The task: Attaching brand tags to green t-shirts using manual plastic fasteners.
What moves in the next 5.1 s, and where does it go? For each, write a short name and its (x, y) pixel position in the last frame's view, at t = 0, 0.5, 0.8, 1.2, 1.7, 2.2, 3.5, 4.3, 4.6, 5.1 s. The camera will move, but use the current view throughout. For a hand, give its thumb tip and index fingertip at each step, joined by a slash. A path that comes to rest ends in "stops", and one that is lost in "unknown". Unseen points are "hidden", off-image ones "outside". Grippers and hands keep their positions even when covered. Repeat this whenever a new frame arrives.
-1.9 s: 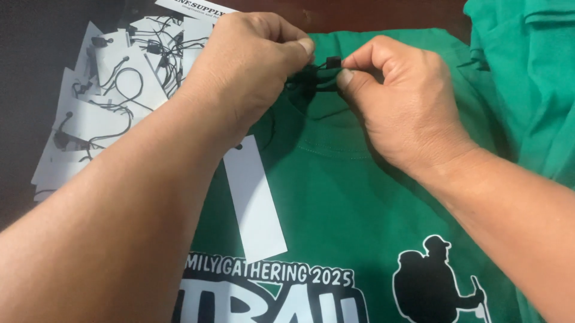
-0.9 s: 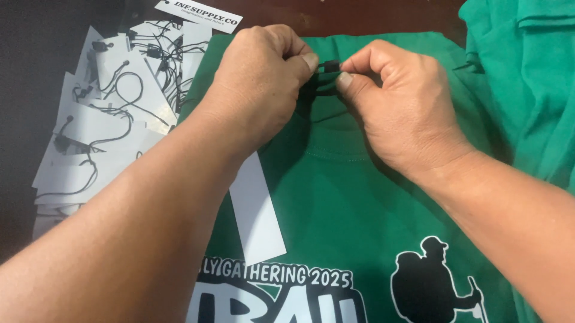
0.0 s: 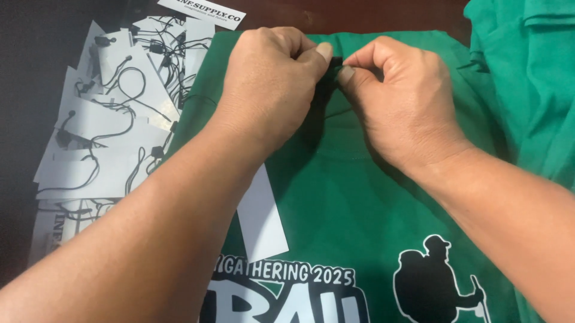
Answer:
green printed t-shirt: (349, 201) (349, 201) (348, 202) (350, 201) (350, 201) (342, 203) (335, 196) stops
white brand tag with black string: (258, 202) (257, 201) (258, 204) (262, 208) (261, 209) (263, 215) (321, 104) (308, 126) stops
left hand: (324, 49)/(306, 82) (315, 52)/(303, 71) (320, 56)/(307, 76) (326, 60)/(317, 79) (323, 60)/(316, 78) (326, 63)/(336, 64) (313, 150)/(297, 115) (387, 259)/(381, 253) (390, 322)/(387, 275) outside/(401, 318)
right hand: (344, 71)/(347, 78) (348, 71)/(348, 78) (348, 72)/(348, 78) (344, 74)/(347, 81) (350, 68)/(348, 75) (344, 70)/(349, 80) outside (415, 233)/(414, 247) outside/(396, 298) outside

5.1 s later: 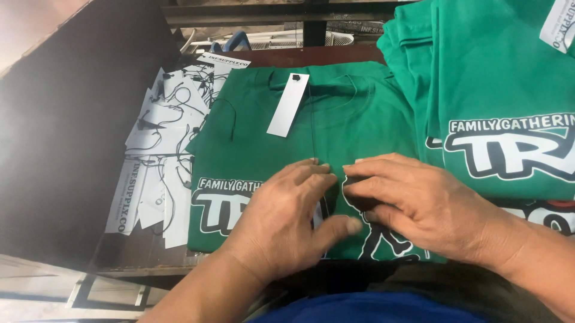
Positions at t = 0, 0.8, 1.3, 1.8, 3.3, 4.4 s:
green printed t-shirt: (314, 161) (319, 161) (319, 161) (325, 159) (332, 172) (499, 143)
white brand tag with black string: (288, 105) (288, 105) (289, 102) (289, 107) (288, 104) (475, 54)
left hand: (358, 225)/(336, 178) (365, 219)/(342, 198) (297, 154)/(274, 175) (319, 187)/(333, 147) (335, 207)/(361, 144) outside
right hand: (371, 209)/(348, 192) (382, 176)/(369, 173) (421, 100)/(410, 94) (385, 51)/(385, 82) (354, 83)/(345, 44) unknown

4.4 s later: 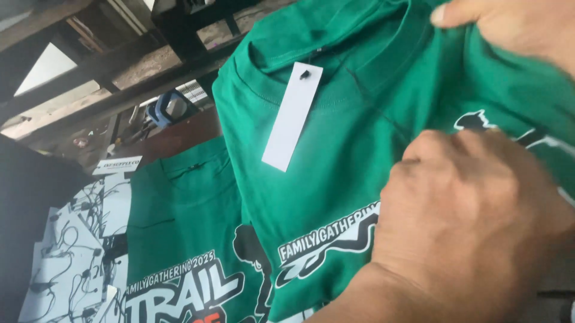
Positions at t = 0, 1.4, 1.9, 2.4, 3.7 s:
white brand tag with black string: (292, 117) (299, 155) stops
left hand: (495, 171)/(474, 168) (184, 270)/(158, 240) (179, 277)/(149, 250) (192, 283)/(157, 246) (178, 280)/(152, 247)

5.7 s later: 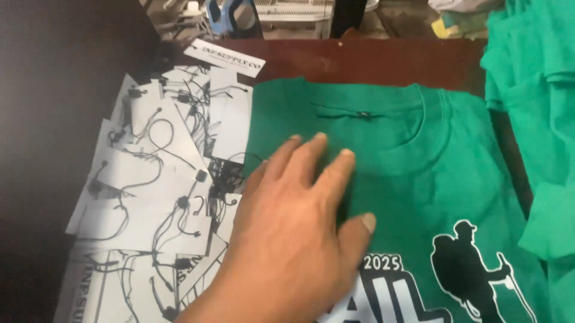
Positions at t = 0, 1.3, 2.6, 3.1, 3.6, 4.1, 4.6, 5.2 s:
left hand: (369, 220)/(345, 154) (349, 169)/(315, 114) (208, 233)/(184, 180) (200, 235)/(188, 189) (209, 231)/(187, 218) (158, 245)/(169, 230) (129, 242)/(145, 230) (125, 271)/(139, 246)
right hand: (337, 178)/(334, 185) outside/(410, 267) (224, 226)/(212, 200) (244, 222)/(231, 194) (245, 208)/(250, 204) (246, 219)/(243, 191) (244, 222)/(242, 192) (243, 223)/(242, 191)

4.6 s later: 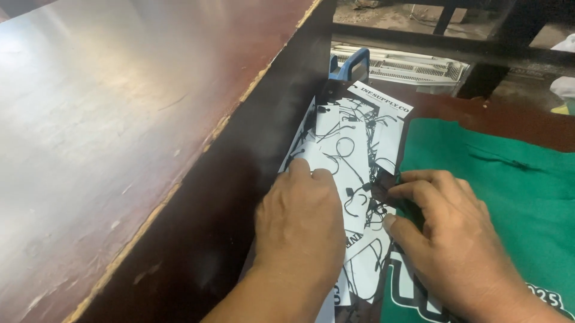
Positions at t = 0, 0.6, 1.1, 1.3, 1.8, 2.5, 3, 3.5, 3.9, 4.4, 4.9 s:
white brand tag with black string: (348, 156) (348, 156) (348, 156) (348, 156) (351, 144) (341, 148) (355, 141) (341, 142) (360, 139) (386, 163) (392, 188)
left hand: (308, 206)/(320, 202) (300, 227)/(304, 215) (322, 216)/(307, 212) (320, 189)/(324, 183) (366, 152)/(338, 142) (323, 143)/(321, 114) (322, 113)/(329, 126) (331, 110)/(336, 93) (350, 140)/(356, 103) (362, 155)/(345, 160) (376, 150)/(356, 184)
right hand: (390, 222)/(391, 199) (387, 223)/(387, 199) (385, 221)/(385, 200) (386, 218)/(385, 200) (389, 214)/(386, 199) (390, 217)/(384, 200) (412, 209)/(396, 191) (409, 205)/(406, 166) (358, 159)/(348, 159) (387, 143)/(380, 151) (399, 160)/(385, 170)

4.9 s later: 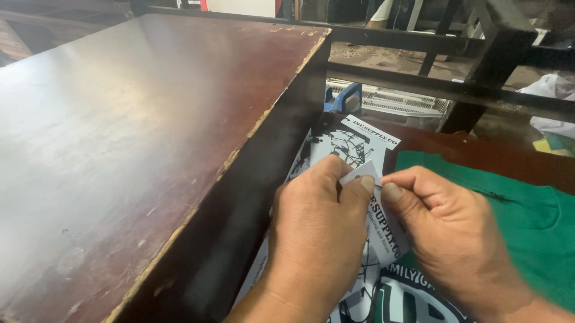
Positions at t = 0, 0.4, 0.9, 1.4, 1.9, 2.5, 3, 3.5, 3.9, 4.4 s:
white brand tag with black string: (379, 214) (350, 220) (360, 220) (361, 229) (375, 250) (372, 251) (354, 240) (355, 236) (360, 233) (355, 232)
left hand: (364, 180)/(346, 209) (335, 189)/(328, 202) (328, 205)/(334, 192) (459, 257)/(450, 270) outside/(541, 303) (502, 287)/(485, 296) (451, 223)/(449, 230) (473, 197)/(470, 209) (488, 214)/(487, 214) (478, 214)/(474, 219)
right hand: (386, 188)/(373, 197) (433, 214)/(420, 225) (430, 236)/(435, 261) (495, 256)/(496, 283) (546, 296)/(542, 322) (525, 280)/(530, 314) (479, 251)/(487, 210) (515, 208)/(504, 195) (509, 209)/(502, 223) (497, 206)/(498, 225)

